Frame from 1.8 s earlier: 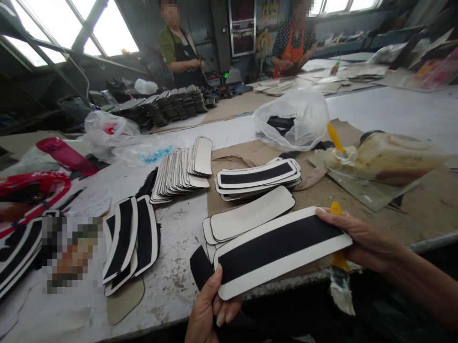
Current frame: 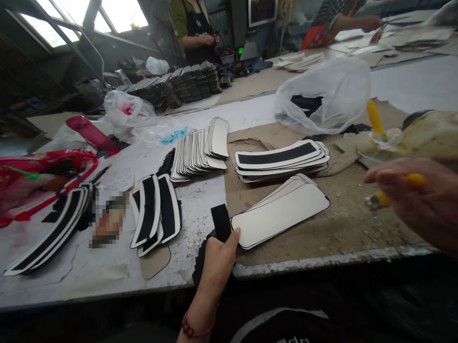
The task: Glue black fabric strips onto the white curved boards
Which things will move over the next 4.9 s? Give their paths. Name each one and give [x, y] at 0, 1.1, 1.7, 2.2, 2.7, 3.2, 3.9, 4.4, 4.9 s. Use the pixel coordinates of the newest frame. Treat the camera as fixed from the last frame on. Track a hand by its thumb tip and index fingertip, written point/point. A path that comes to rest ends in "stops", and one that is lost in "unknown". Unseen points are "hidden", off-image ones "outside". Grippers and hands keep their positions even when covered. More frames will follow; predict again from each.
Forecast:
yellow-handled glue brush: [392, 192] [309, 202] [344, 210] [370, 213] [344, 235] [317, 259] [337, 226] [265, 210] [262, 211]
bunch of black fabric strips: [220, 232] [214, 236] [218, 232] [218, 233] [214, 250] [264, 271] [216, 270] [215, 233] [216, 231]
white curved board: [281, 214] [270, 218] [276, 216] [279, 216] [280, 215] [280, 215] [280, 215] [281, 209] [280, 208]
black fabric strip: hidden hidden hidden hidden hidden [277, 254] [331, 239] [277, 228] [277, 227]
left hand: [238, 227]/[234, 260] [235, 234]/[232, 262] [237, 230]/[234, 261] [238, 230]/[235, 258] [237, 247]/[247, 256] [292, 273]/[297, 276] [244, 264]/[241, 271] [238, 229]/[233, 244] [240, 226]/[236, 239]
right hand: [368, 179]/[366, 189] [303, 198]/[307, 201] [331, 212]/[325, 211] [361, 213]/[355, 211] unknown

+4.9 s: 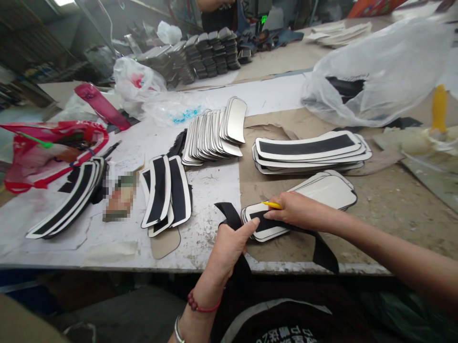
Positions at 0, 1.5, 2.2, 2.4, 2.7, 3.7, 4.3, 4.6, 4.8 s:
yellow-handled glue brush: [282, 207] [339, 199] [365, 201] [377, 194] [387, 199] [430, 237] outside outside outside
bunch of black fabric strips: [231, 222] [231, 220] [233, 220] [233, 219] [233, 221] [205, 235] [232, 251] [242, 252] [252, 259]
white curved board: [302, 206] [286, 221] [289, 222] [293, 220] [292, 221] [303, 221] [322, 250] [333, 259] [344, 266]
black fabric strip: [301, 227] [287, 220] [290, 221] [294, 220] [294, 221] [306, 226] [327, 253] [338, 261] [348, 268]
left hand: [258, 220]/[252, 233] [252, 228]/[240, 241] [251, 227]/[238, 247] [251, 228]/[238, 249] [252, 228]/[240, 248] [238, 237]/[227, 242] [271, 256]/[255, 252] [281, 266]/[261, 250] [281, 268]/[264, 269]
right hand: [266, 215]/[276, 220] [321, 205]/[331, 206] [326, 204]/[342, 205] [342, 198]/[362, 208] [350, 196]/[367, 207] [391, 201]/[386, 208] [420, 235]/[425, 255] [416, 242]/[422, 259] [425, 248]/[417, 260]

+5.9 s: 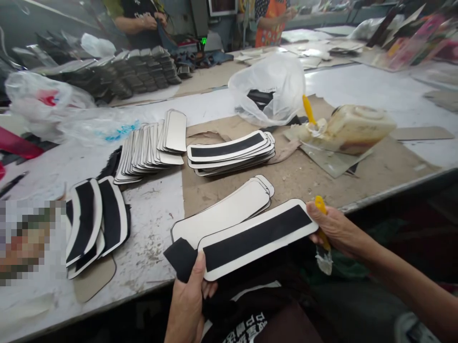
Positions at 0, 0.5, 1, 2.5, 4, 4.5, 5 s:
yellow-handled glue brush: [323, 235] [321, 239] [310, 206] [307, 150] [333, 109] [323, 122] [294, 171]
bunch of black fabric strips: [182, 260] [182, 258] [161, 234] [130, 233] hidden hidden [174, 239]
white curved board: [256, 238] [260, 237] [247, 211] [233, 147] stops
black fabric strip: [256, 238] [260, 237] [247, 211] [233, 148] stops
left hand: [209, 250]/[205, 251] [208, 252]/[203, 257] [186, 223]/[182, 231] [163, 225]/[154, 243] unknown
right hand: [304, 207]/[309, 229] [295, 215]/[305, 225] [286, 179]/[296, 196] [277, 142]/[287, 156] [328, 106]/[328, 110] [315, 115]/[317, 117] [290, 166]/[287, 170]

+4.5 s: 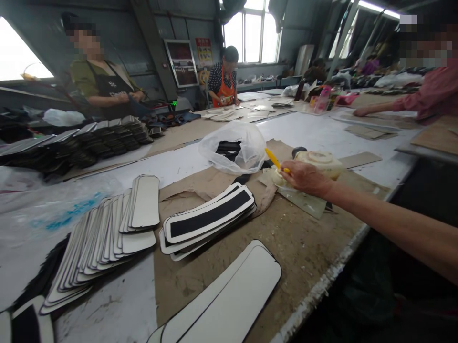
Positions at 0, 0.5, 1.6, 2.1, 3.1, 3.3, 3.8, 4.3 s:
yellow-handled glue brush: [291, 173] [283, 243] [287, 285] [311, 331] [305, 329] [304, 328] [203, 337] [208, 334]
white curved board: [233, 300] [247, 287] [233, 311] [231, 319] [231, 319] [231, 319] [241, 294] [243, 293]
right hand: [282, 169]/[284, 169] [278, 239]/[276, 240] [280, 289]/[270, 283] [282, 330]/[270, 327] unknown

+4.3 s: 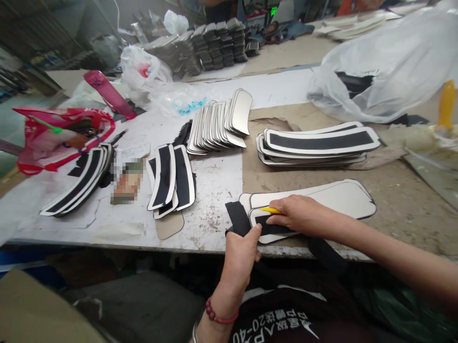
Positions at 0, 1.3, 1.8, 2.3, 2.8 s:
yellow-handled glue brush: [281, 212] [300, 216] [378, 200] [362, 200] hidden
white curved board: [315, 210] [304, 219] [302, 219] [299, 219] [304, 217]
black fabric strip: [308, 234] [303, 226] [304, 218] [304, 217] [309, 215]
left hand: [261, 224]/[257, 238] [261, 223]/[256, 240] [265, 223]/[259, 249] [264, 221]/[256, 244] [267, 220]/[261, 247]
right hand: [272, 220]/[279, 221] [296, 222]/[300, 221] [343, 199]/[353, 201] [339, 201]/[347, 205] unknown

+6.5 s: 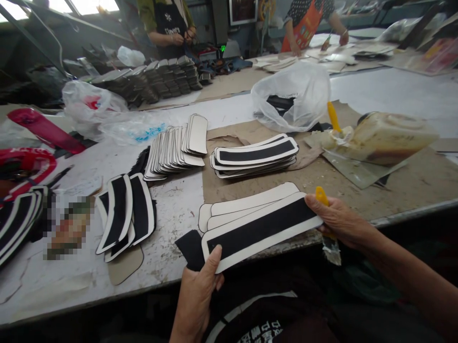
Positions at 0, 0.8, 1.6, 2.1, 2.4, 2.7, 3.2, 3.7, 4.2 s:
yellow-handled glue brush: [327, 225] [323, 219] [328, 228] [331, 234] [324, 243] [326, 248] [316, 229] [308, 214] [295, 217]
bunch of black fabric strips: [191, 250] [189, 247] [190, 249] [198, 249] [199, 251] [200, 251] [139, 244] [131, 260] [196, 232]
white curved board: [261, 230] [258, 231] [268, 227] [266, 226] [267, 224] [268, 224] [209, 205] [175, 217] [176, 218]
black fabric strip: [261, 230] [258, 231] [268, 227] [266, 226] [267, 224] [268, 224] [211, 205] [176, 217] [177, 218]
white curved board: [250, 211] [250, 211] [250, 211] [250, 211] [250, 211] [250, 211] [250, 211] [254, 221] [255, 226]
left hand: [221, 244]/[214, 254] [223, 244]/[217, 248] [215, 248]/[204, 270] [232, 244]/[226, 263] [232, 244]/[224, 253] [235, 245]/[227, 252] [184, 230]/[169, 244] [151, 237]/[147, 258] [218, 235]/[211, 246]
right hand: [304, 198]/[311, 215] [293, 206]/[311, 217] unknown

